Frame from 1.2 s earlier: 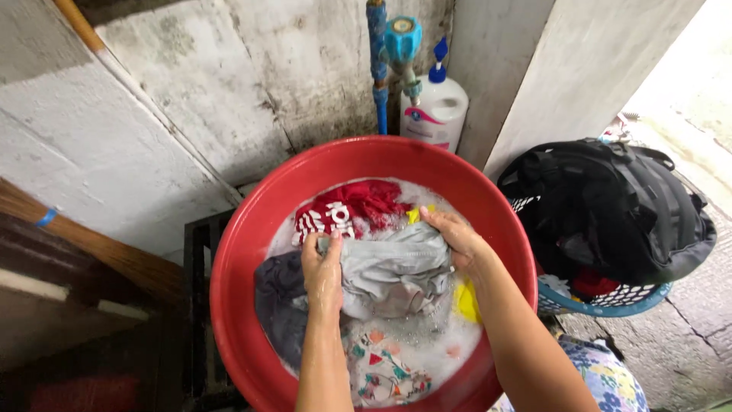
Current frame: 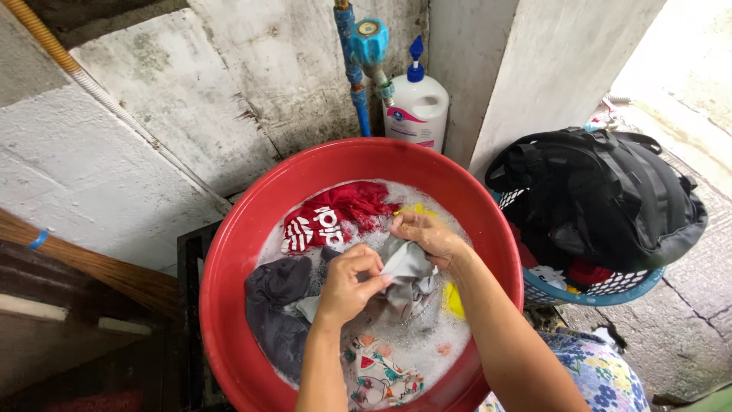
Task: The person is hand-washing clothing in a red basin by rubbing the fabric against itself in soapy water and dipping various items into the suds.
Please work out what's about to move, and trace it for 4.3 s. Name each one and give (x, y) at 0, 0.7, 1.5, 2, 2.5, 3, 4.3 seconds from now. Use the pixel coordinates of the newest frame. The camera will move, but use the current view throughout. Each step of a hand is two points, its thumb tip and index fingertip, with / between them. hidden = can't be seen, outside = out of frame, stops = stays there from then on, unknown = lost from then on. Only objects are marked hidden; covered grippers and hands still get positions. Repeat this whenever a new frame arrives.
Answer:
light gray garment: (400, 275) (401, 295) (388, 314) (414, 294) (395, 291) (398, 269) (383, 289)
left hand: (390, 280)/(373, 280) (379, 272)/(420, 298) (370, 261)/(368, 271) (396, 267)/(386, 266) (378, 246)/(376, 243) (353, 265)/(355, 262) (358, 255)/(357, 252)
right hand: (393, 226)/(394, 228) (386, 228)/(388, 224) (407, 289)/(411, 297) (411, 240)/(418, 245) (374, 234)/(371, 236) (416, 215)/(421, 228) (391, 235)/(403, 234)

